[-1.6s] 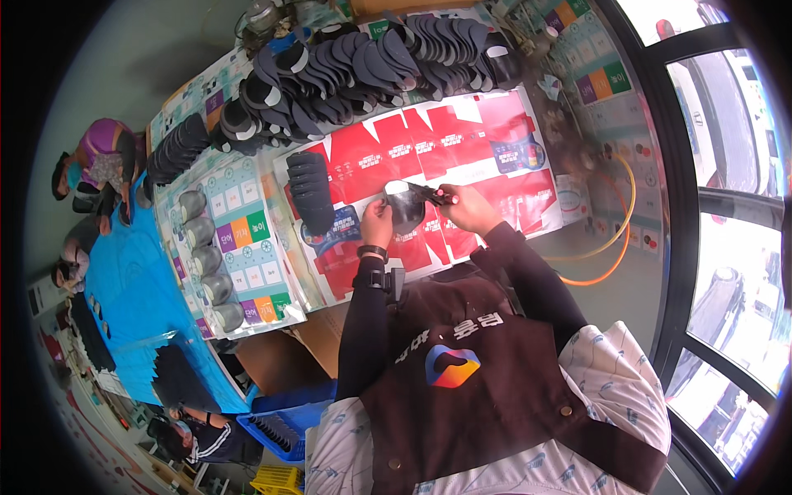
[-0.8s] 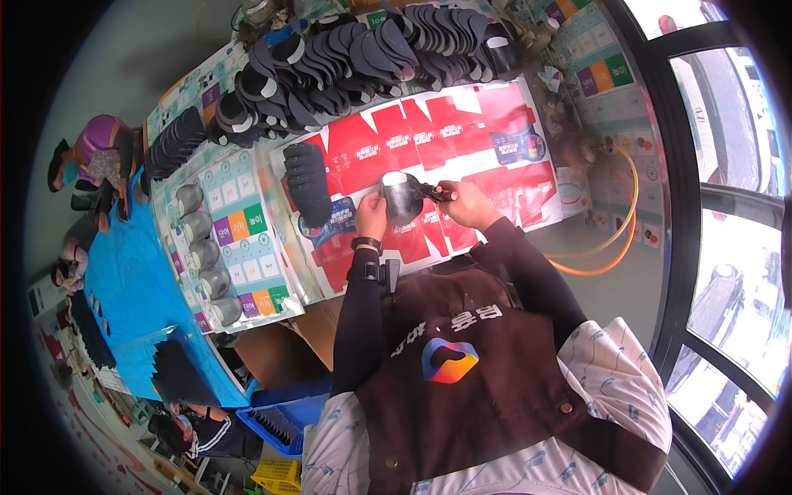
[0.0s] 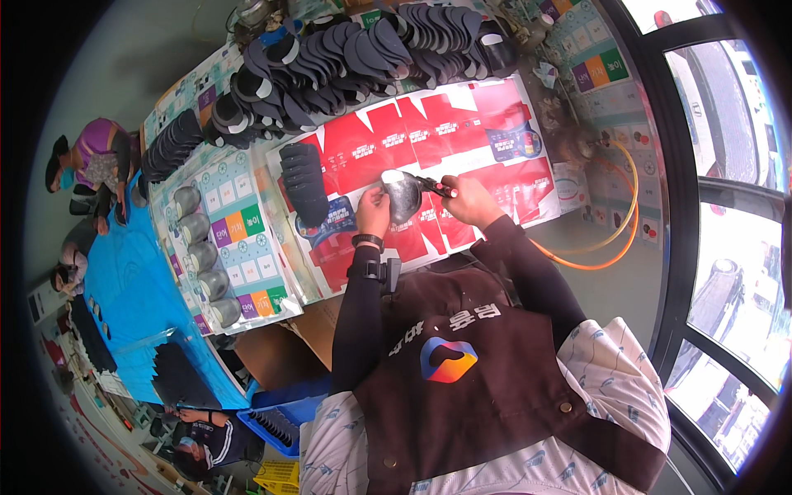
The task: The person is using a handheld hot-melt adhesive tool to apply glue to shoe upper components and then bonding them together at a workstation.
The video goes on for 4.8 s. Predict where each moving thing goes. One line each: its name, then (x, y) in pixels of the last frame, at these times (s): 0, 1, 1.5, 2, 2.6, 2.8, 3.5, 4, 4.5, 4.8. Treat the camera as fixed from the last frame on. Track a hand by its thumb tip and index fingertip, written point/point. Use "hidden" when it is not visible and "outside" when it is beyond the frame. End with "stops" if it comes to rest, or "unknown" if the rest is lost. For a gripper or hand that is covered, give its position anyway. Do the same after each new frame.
black glue spray gun with hoses: (436, 187) (428, 216) (442, 195) (417, 187) (414, 181) (412, 185) (408, 189) (412, 199) (417, 204) (424, 206)
left hand: (385, 193)/(378, 189) (383, 196)/(376, 191) (393, 192)/(382, 190) (381, 197)/(366, 192) (345, 218)/(340, 213) (350, 222)/(344, 217) (343, 221)/(341, 217) (337, 215)/(335, 210) (351, 202)/(352, 205) (369, 196)/(366, 199)
right hand: (445, 194)/(445, 188) (438, 221)/(433, 214) (452, 200)/(450, 196) (422, 198)/(422, 186) (422, 194)/(417, 187) (420, 198)/(418, 194) (417, 200)/(413, 195) (420, 209)/(413, 200) (421, 208)/(418, 206) (431, 209)/(426, 205)

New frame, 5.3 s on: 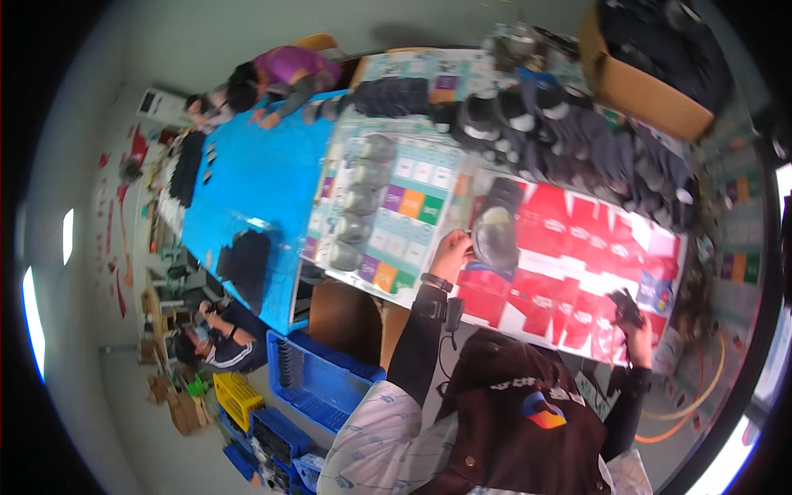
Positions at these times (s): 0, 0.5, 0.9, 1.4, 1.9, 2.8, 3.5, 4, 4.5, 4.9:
black glue spray gun with hoses: (625, 309) (608, 315) (602, 313) (607, 314) (612, 299) (586, 287) (586, 295) (582, 301) (572, 310) (590, 296)
black shoe piece with white patch: (495, 240) (418, 166) (414, 153) stops
black shoe piece with white patch: hidden hidden (478, 241) (479, 234) (524, 272) (546, 278) (546, 277) (547, 277) (549, 277) (554, 280)
left hand: (471, 237)/(470, 239) (406, 179)/(404, 174) (388, 175)/(393, 175) (492, 244)/(455, 218) (520, 265)/(528, 260) (541, 270)/(534, 261) (537, 268)/(533, 259) (535, 270)/(532, 263) (536, 270)/(533, 264) (544, 274)/(540, 265)
right hand: (623, 325)/(621, 307) (605, 332)/(604, 313) (597, 326)/(601, 306) (603, 327)/(608, 307) (613, 315)/(615, 295) (590, 295)/(588, 292) (590, 299)/(588, 293) (581, 305)/(580, 300) (576, 314)/(573, 313) (594, 305)/(592, 301)

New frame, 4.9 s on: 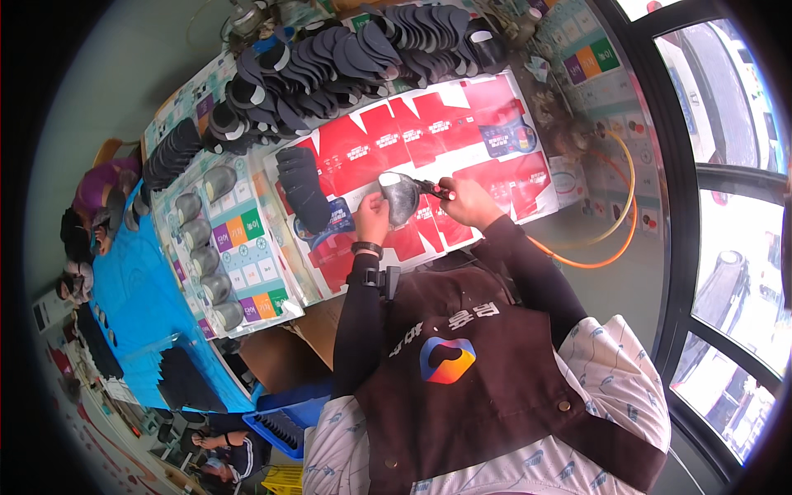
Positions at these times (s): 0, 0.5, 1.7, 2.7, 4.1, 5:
black glue spray gun with hoses: (436, 191) (427, 192) (411, 184) (415, 198) (468, 191) (476, 206)
black shoe piece with white patch: (398, 198) (394, 199) (392, 199) (392, 199) (229, 228) (236, 209)
left hand: (386, 200)/(379, 195) (380, 200)/(368, 193) (335, 222)/(332, 217) (341, 220)/(338, 214) (231, 242)/(230, 244) (233, 228)/(235, 219)
right hand: (446, 196)/(442, 194) (433, 208)/(430, 203) (420, 196)/(416, 193) (419, 208)/(415, 202) (474, 206)/(463, 195) (482, 224)/(473, 208)

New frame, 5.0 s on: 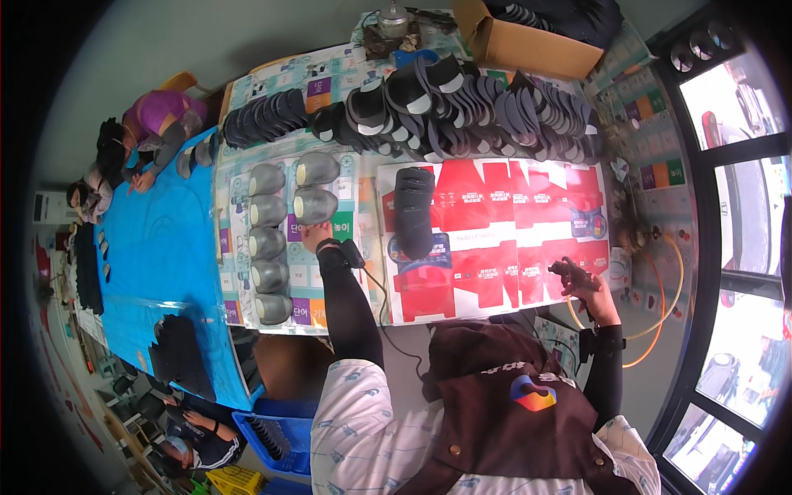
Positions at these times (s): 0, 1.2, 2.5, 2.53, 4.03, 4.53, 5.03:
black glue spray gun with hoses: (573, 276) (551, 273) (518, 284) (519, 285) (516, 296) (515, 297) (509, 299)
black shoe piece with white patch: (413, 238) (468, 290) (477, 280) (478, 280) (478, 281) (481, 282) (484, 283)
left hand: (300, 223)/(304, 214) (453, 289)/(444, 290) (463, 282)/(455, 275) (463, 282)/(455, 275) (460, 278)/(454, 271) (466, 280)/(460, 273) (474, 281)/(463, 272)
right hand: (575, 291)/(569, 277) (556, 286)/(552, 274) (525, 291)/(520, 287) (526, 291)/(522, 287) (521, 300)/(517, 292) (523, 302)/(517, 299) (517, 305)/(514, 299)

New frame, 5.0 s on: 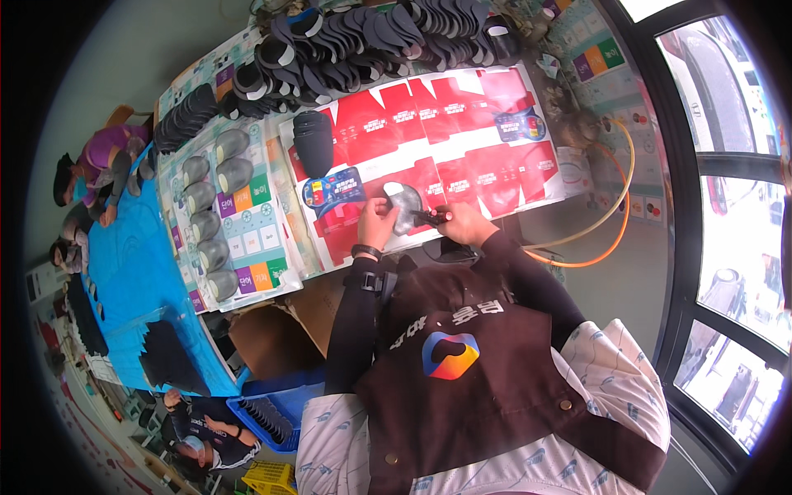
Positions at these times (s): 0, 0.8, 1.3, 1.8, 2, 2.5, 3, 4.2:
black glue spray gun with hoses: (431, 218) (409, 191) (405, 197) (406, 196) (405, 210) (416, 213) (467, 144) (500, 169)
black shoe piece with white patch: (402, 207) (390, 210) (390, 210) (390, 210) (390, 210) (390, 210) (365, 210) (235, 208)
left hand: (396, 208)/(384, 202) (357, 222)/(351, 218) (343, 231)/(340, 228) (345, 221)/(342, 219) (347, 222)/(347, 222) (360, 214)/(360, 215) (348, 219)/(346, 222) (330, 163)/(283, 163)
right hand: (440, 223)/(438, 218) (413, 199)/(413, 189) (415, 208)/(412, 201) (414, 204)/(412, 197) (414, 219)/(409, 212) (420, 222)/(410, 210) (472, 159)/(461, 148) (503, 182)/(496, 165)

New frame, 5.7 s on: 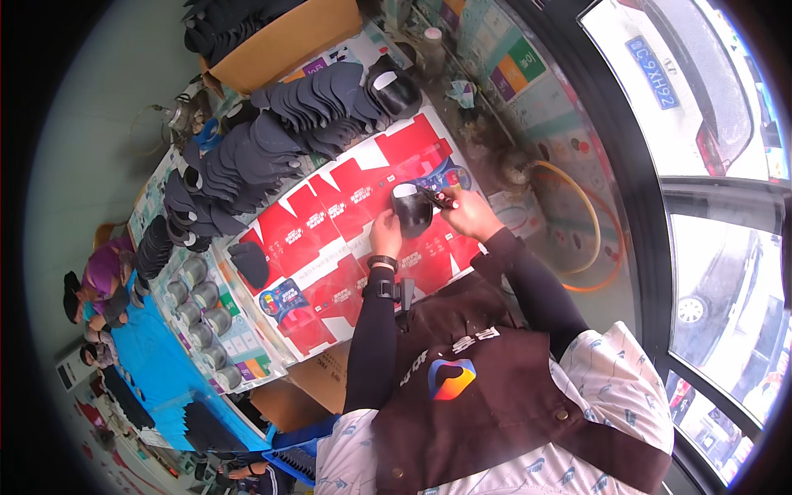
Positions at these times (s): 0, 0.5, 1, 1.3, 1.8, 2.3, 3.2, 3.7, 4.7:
black glue spray gun with hoses: (438, 199) (443, 195) (445, 200) (444, 197) (446, 214) (441, 219) (449, 206) (445, 207) (418, 200)
left hand: (394, 216)/(389, 211) (396, 215)/(393, 211) (397, 213)/(392, 208) (394, 212)/(388, 206) (394, 214)/(388, 208) (392, 213)/(388, 208) (401, 211)/(394, 206) (397, 212)/(386, 205) (355, 222)/(351, 216)
right hand: (442, 206)/(443, 201) (453, 205)/(452, 198) (453, 205)/(452, 200) (451, 205)/(449, 199) (445, 222)/(445, 218) (444, 223)/(445, 222) (462, 215)/(459, 212) (450, 224)/(447, 214) (427, 212)/(423, 204)

